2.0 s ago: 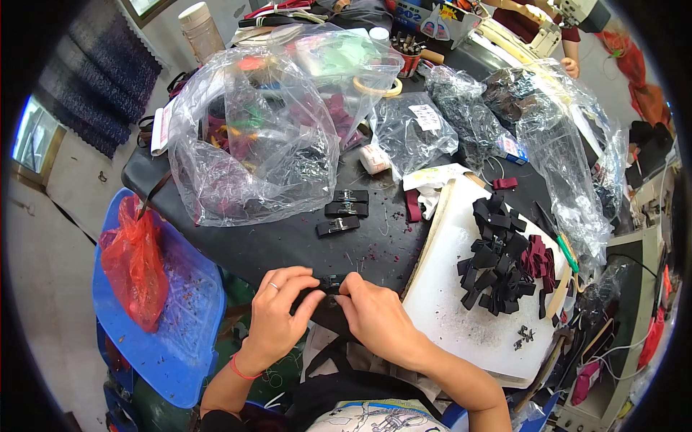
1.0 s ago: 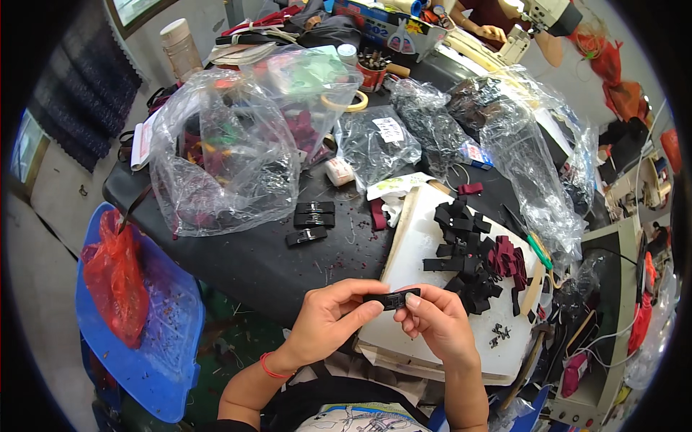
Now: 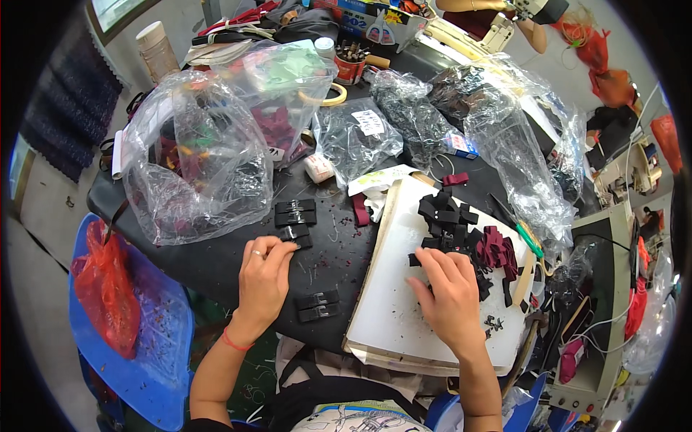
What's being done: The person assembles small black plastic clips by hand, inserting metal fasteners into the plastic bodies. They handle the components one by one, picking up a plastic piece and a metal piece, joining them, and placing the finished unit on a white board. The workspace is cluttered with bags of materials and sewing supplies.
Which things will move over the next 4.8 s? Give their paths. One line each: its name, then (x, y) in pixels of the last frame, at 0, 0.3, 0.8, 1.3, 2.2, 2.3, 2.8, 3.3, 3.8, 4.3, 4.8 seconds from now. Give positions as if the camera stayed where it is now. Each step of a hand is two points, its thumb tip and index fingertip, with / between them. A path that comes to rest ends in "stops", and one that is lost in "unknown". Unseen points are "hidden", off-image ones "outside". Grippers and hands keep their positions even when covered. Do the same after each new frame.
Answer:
black bow with metal clip: (422, 259) (414, 267) (364, 287) (332, 280) (322, 289) (324, 287) hidden hidden hidden hidden hidden
black bow with metal clip: hidden hidden hidden hidden (437, 244) (439, 244) (415, 270) (376, 286) (337, 284) (328, 279) (318, 292)
left hand: (291, 257)/(290, 248) (328, 281)/(327, 256) (351, 298)/(352, 271) (334, 283)/(328, 254) (316, 286)/(322, 278) (317, 280)/(321, 270) (367, 279)/(373, 256) (361, 302)/(361, 282) (323, 292)/(330, 278) (308, 286)/(313, 270) (301, 297)/(301, 290)
right hand: (418, 279)/(422, 252) (420, 265)/(419, 251) (366, 301)/(370, 263) (333, 301)/(338, 274) (452, 244)/(454, 236) (441, 246)/(446, 233) (444, 262)/(428, 249) (374, 286)/(380, 256) (358, 282)/(354, 268) (345, 276)/(344, 263) (331, 300)/(329, 294)

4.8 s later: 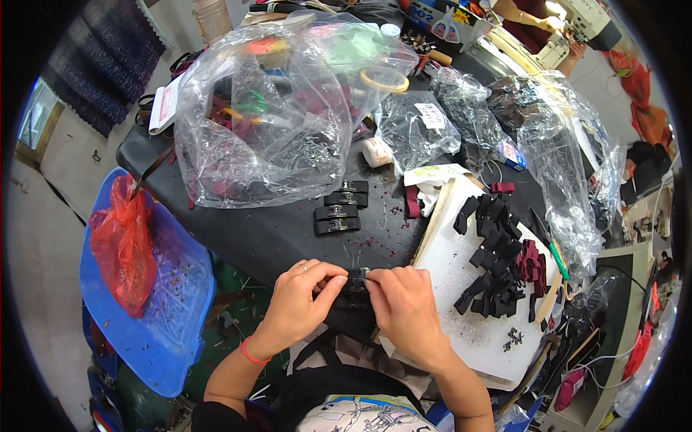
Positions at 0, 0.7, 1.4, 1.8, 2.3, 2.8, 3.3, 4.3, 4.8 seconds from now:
black bow with metal clip: hidden (439, 234) (392, 280) (353, 201) (352, 207) stops
black bow with metal clip: hidden hidden hidden hidden (504, 215) (430, 285) (373, 264) (352, 188) (352, 188)
left hand: (340, 280)/(342, 273) (366, 272)/(371, 249) (372, 276)/(371, 254) (348, 200)/(348, 193) (370, 239)/(375, 225) (409, 283)/(418, 271) (372, 254)/(374, 245) (403, 269)/(416, 260) (398, 282)/(403, 258)
right hand: (371, 287)/(371, 281) (451, 241)/(445, 227) (390, 289)/(393, 279) (471, 261)/(466, 253) (502, 219)/(505, 203) (433, 305)/(444, 291) (420, 293)/(427, 271) (436, 286)/(438, 273) (409, 297)/(420, 269)

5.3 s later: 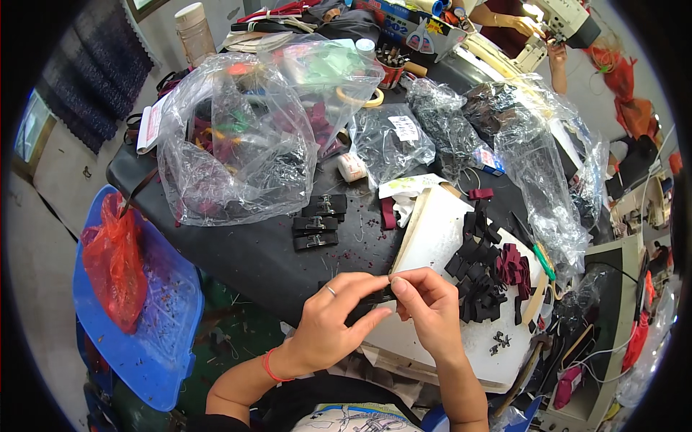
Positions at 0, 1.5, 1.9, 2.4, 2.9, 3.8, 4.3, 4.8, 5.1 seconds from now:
black bow with metal clip: (376, 295) (317, 229) (316, 225) (314, 219) stops
black bow with metal clip: hidden hidden (476, 220) (419, 275) (397, 274) (317, 201) stops
black bow with metal clip: hidden hidden hidden hidden hidden (453, 258) (416, 264) (392, 278) (402, 287)
left hand: (384, 310)/(382, 279) (317, 243)/(317, 232) (333, 235)/(338, 199) (388, 268)/(398, 252) (390, 276)/(388, 253) (320, 211)/(318, 197) (379, 279)/(385, 245) (384, 283)/(389, 262) (379, 282)/(388, 274)
right hand: (393, 282)/(389, 281) (471, 268)/(469, 265) (480, 224)/(484, 211) (435, 284)/(437, 276) (391, 298)/(406, 271) (455, 241)/(457, 233) (417, 279)/(423, 253) (413, 281)/(406, 268) (397, 298)/(399, 267)

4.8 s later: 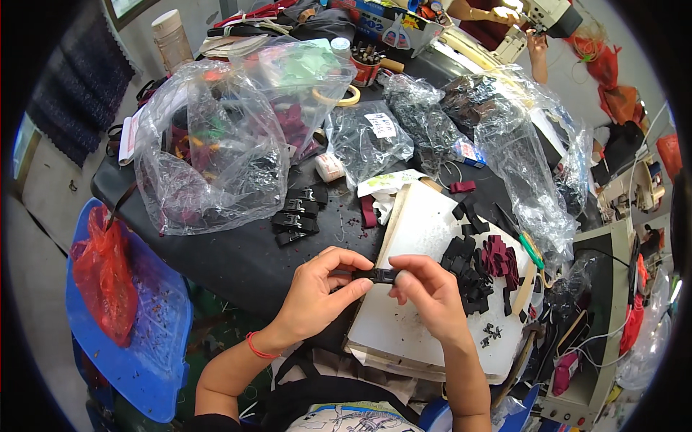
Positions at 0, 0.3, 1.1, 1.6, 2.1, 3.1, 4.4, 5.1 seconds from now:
black bow with metal clip: (375, 275) (385, 285) (343, 293) hidden hidden hidden hidden hidden
black bow with metal clip: hidden hidden (433, 297) (423, 296) (408, 300) hidden hidden hidden
black bow with metal clip: hidden hidden hidden hidden hidden (474, 289) (308, 207) hidden
left hand: (367, 281)/(371, 260) (361, 281)/(370, 272) (342, 313)/(337, 277) (345, 318)/(343, 292) (341, 315)/(333, 282) (346, 315)/(339, 292) (335, 314)/(336, 276) (336, 312)/(339, 289)
right hand: (396, 278)/(388, 265) (381, 295)/(381, 265) (358, 305)/(354, 281) (418, 300)/(420, 280) (415, 315)/(426, 295) (469, 306)/(480, 289) (298, 212)/(315, 205) (462, 238)/(465, 223)

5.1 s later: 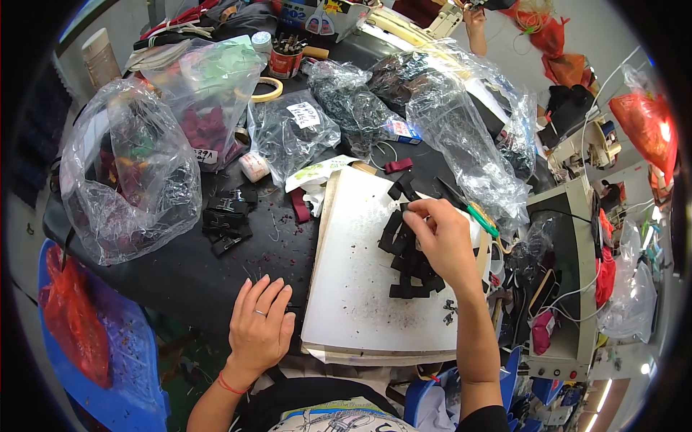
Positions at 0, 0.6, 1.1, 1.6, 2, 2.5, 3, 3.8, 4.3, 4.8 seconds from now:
black bow with metal clip: (409, 219) (356, 293) (353, 300) (258, 222) (237, 198) (233, 199) (233, 199) (233, 199) (233, 199) hidden
black bow with metal clip: (390, 231) (390, 231) (390, 231) (390, 231) (390, 231) (383, 234) (354, 246) (240, 259) stops
black bow with metal clip: hidden hidden hidden hidden hidden hidden hidden (398, 196) (389, 206) (285, 242)
right hand: (404, 219)/(405, 204) (372, 311)/(370, 305) (361, 313)/(367, 291) (257, 235)/(258, 213) (258, 215)/(263, 193) (394, 232)/(388, 219) (373, 242)/(364, 233) (382, 198)/(384, 187) (395, 227)/(391, 206) (303, 245)/(296, 234)

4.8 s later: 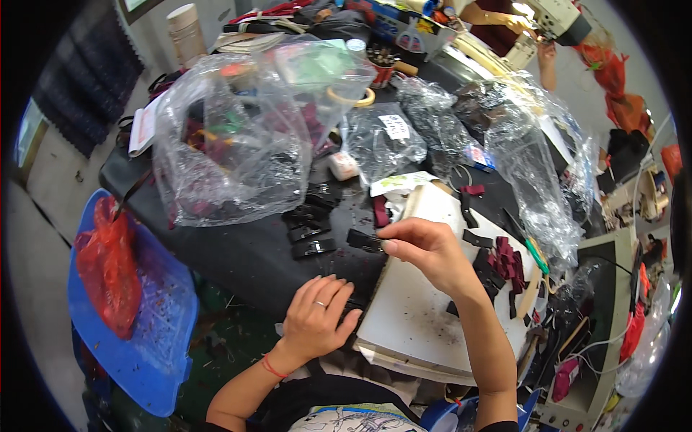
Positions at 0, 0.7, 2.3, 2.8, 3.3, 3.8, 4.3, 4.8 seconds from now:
black bow with metal clip: (367, 241) (315, 238) stops
black bow with metal clip: (468, 214) (477, 214) (298, 210) (315, 227) stops
black bow with metal clip: (478, 239) (478, 239) (478, 239) (482, 238) (426, 255) (390, 258) (345, 278) (345, 271)
right hand: (383, 247)/(377, 236) (470, 215)/(470, 203) (309, 240)/(294, 227) (473, 241)/(484, 233) (441, 262)/(434, 245) (401, 256)/(397, 243) (341, 270)/(332, 266) (367, 280)/(358, 269)

